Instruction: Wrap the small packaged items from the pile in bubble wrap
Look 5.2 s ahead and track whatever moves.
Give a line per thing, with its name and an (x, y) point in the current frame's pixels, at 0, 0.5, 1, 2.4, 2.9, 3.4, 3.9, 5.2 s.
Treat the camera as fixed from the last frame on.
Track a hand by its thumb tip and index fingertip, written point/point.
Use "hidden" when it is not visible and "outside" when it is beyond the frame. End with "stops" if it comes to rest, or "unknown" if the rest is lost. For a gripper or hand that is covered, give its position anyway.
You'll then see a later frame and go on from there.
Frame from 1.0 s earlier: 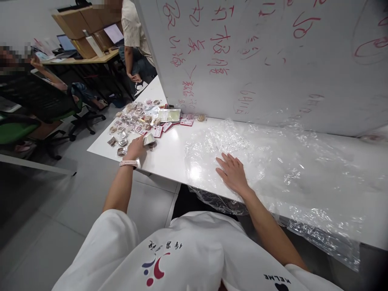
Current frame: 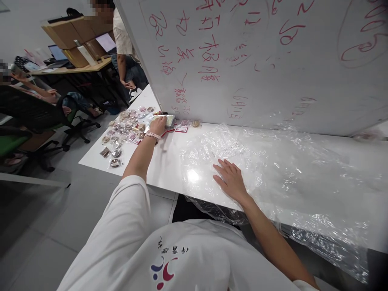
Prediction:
green and silver foil pouch: (158, 121) (200, 144) (223, 183) (215, 179) (218, 180) (223, 185) (224, 188) (221, 177)
green and silver foil pouch: (166, 120) (203, 145) (221, 186) (213, 183) (216, 182) hidden hidden hidden
left hand: (165, 127)/(167, 121) (195, 148)/(205, 135) (208, 201)/(212, 189) (191, 203)/(197, 205) (204, 187)/(210, 197) (229, 206)/(238, 181) (226, 205)/(233, 177) (225, 188)/(226, 170)
right hand: (215, 176)/(214, 166) (237, 165)/(231, 155) (253, 173)/(243, 163) (221, 192)/(222, 179) (222, 193)/(229, 173) (221, 192)/(233, 170) (228, 201)/(227, 183) (262, 181)/(254, 171)

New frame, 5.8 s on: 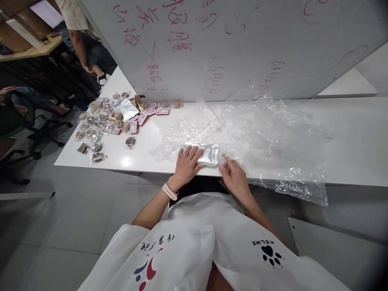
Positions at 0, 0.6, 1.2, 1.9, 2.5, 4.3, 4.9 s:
green and silver foil pouch: (204, 155) (197, 155) (200, 153) (202, 155) (199, 146) (331, 102) (331, 102)
clear plastic wrap sheet: (197, 150) (190, 154) (200, 152) (202, 154) (199, 146) (331, 101) (331, 101)
small clear ribbed wrap sheet: (199, 125) (199, 125) (199, 125) (199, 125) (199, 125) (190, 137) (187, 153)
left hand: (204, 165)/(203, 151) (176, 168)/(172, 162) (205, 158)/(206, 147) (202, 162)/(198, 160) (201, 141)/(192, 143) (192, 166)/(193, 162) (138, 127)/(135, 121)
right hand: (219, 166)/(221, 156) (199, 168)/(198, 157) (203, 166)/(200, 160) (208, 161)/(205, 154) (207, 157)/(210, 144) (294, 119)/(294, 104) (188, 154)/(188, 144)

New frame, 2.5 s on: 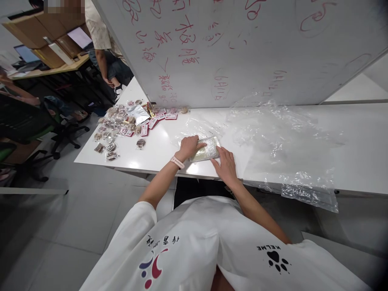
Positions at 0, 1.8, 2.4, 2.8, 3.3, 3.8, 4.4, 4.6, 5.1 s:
green and silver foil pouch: (204, 150) (341, 107) stops
clear plastic wrap sheet: (204, 150) (342, 106) stops
small clear ribbed wrap sheet: (201, 131) (196, 138) (193, 154) (192, 153) (190, 153) (207, 161) (211, 162) (210, 160) (208, 144)
red and white flat packets: (144, 129) (144, 129) (139, 128) (146, 122) (152, 120) (209, 155) stops
left hand: (206, 143)/(198, 145) (198, 166)/(198, 163) (149, 129)/(146, 124) (144, 123)/(145, 117) (157, 123)/(155, 116) (204, 156)/(214, 151) (212, 159)/(216, 148) (185, 163)/(197, 152) (194, 157)/(195, 159)
right hand: (212, 158)/(215, 146) (295, 121)/(294, 107) (194, 155)/(194, 146) (194, 154)/(195, 146) (194, 154)/(195, 145) (214, 152)/(207, 151) (215, 150)/(210, 146) (230, 154)/(220, 147) (227, 162)/(222, 160)

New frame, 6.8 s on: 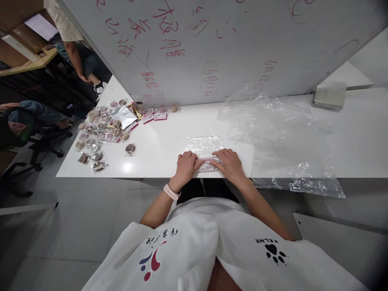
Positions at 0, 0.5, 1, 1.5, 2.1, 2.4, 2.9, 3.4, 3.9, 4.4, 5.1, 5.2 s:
small clear ribbed wrap sheet: (204, 154) (203, 158) (204, 155) (205, 153) (213, 154) (304, 97) (344, 84) (335, 81) (332, 89) stops
red and white flat packets: (206, 165) (205, 169) (205, 159) (205, 152) (213, 155) (308, 102) (343, 83) hidden hidden hidden hidden hidden
clear plastic wrap sheet: hidden hidden hidden hidden (253, 118) (253, 118) (253, 118) (253, 118) (250, 124) (251, 127) (212, 136) (207, 138)
large clear plastic bag: (297, 150) (297, 150) (297, 150) (297, 150) (297, 150) (297, 150) (297, 150) (297, 150) (307, 149) (319, 149) (345, 144) (348, 147)
left hand: (202, 160)/(198, 160) (201, 174)/(201, 167) (202, 163)/(202, 157) (201, 150)/(199, 147) (209, 153)/(207, 151) (199, 153)/(193, 140) (192, 157)/(189, 150) (192, 158)/(191, 152) (231, 146)/(224, 130) (217, 139)/(215, 138) (178, 159)/(180, 159) (172, 164)/(171, 158)
right hand: (210, 161)/(212, 156) (212, 172)/(210, 166) (209, 164)/(207, 156) (208, 148)/(211, 151) (218, 159)/(217, 156) (307, 118)/(300, 119) (342, 91)/(356, 82) (321, 89)/(335, 80) (251, 159)/(262, 143) (262, 152)/(274, 138) (283, 151)/(290, 140) (282, 150)/(294, 137)

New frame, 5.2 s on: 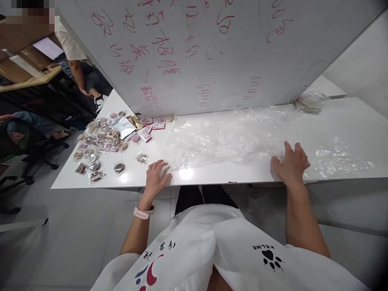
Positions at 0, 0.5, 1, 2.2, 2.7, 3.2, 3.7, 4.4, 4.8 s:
clear plastic wrap sheet: (203, 145) (205, 157) (212, 173) (206, 163) (207, 163) (217, 167) (215, 171) (204, 167) (205, 175)
dark brown snack in clear packet: (119, 168) (119, 168) (119, 168) hidden (161, 157) (201, 167) (199, 170) (199, 169) (199, 178)
light brown snack in clear packet: (142, 158) (142, 158) (142, 158) hidden (164, 155) (208, 160) (208, 162) (205, 166) (211, 178)
left hand: (170, 171)/(169, 165) (196, 181)/(205, 177) (187, 171)/(188, 167) (129, 160)/(126, 158) (164, 158)/(167, 152) (208, 172)/(206, 156) (199, 198)/(196, 169) (207, 180)/(202, 163) (202, 185)/(201, 173)
right hand: (274, 155)/(283, 142) (217, 163)/(211, 151) (243, 201)/(232, 189) (203, 151)/(201, 143) (207, 145)/(204, 140) (249, 168)/(242, 173) (235, 184)/(233, 194) (204, 179)/(201, 161) (209, 190)/(204, 173)

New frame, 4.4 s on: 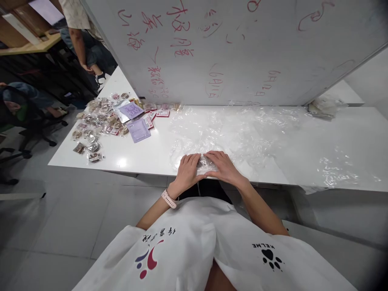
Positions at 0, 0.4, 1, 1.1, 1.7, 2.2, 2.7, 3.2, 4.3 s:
clear plastic wrap sheet: (205, 160) (205, 169) (203, 158) (205, 157) (199, 161) (187, 161) (202, 162) (212, 160) (206, 161)
dark brown snack in clear packet: (200, 162) (199, 171) (196, 161) (200, 162) (196, 162) (194, 162) (202, 166) (211, 160) (204, 163)
light brown snack in clear packet: (207, 159) (211, 172) (211, 159) (211, 158) (211, 159) hidden hidden hidden hidden
left hand: (207, 173)/(204, 156) (201, 178)/(202, 166) (194, 159)/(194, 153) (196, 162)/(202, 155) (212, 176)/(211, 159) (176, 170)/(157, 158) (204, 169)/(201, 156) (209, 175)/(212, 163) (204, 162)/(202, 161)
right hand: (205, 172)/(203, 154) (208, 184)/(205, 166) (213, 151)/(210, 155) (209, 143)/(207, 145) (189, 124)/(189, 120) (199, 167)/(195, 157) (201, 168)/(196, 159) (225, 172)/(224, 162) (210, 164)/(207, 160)

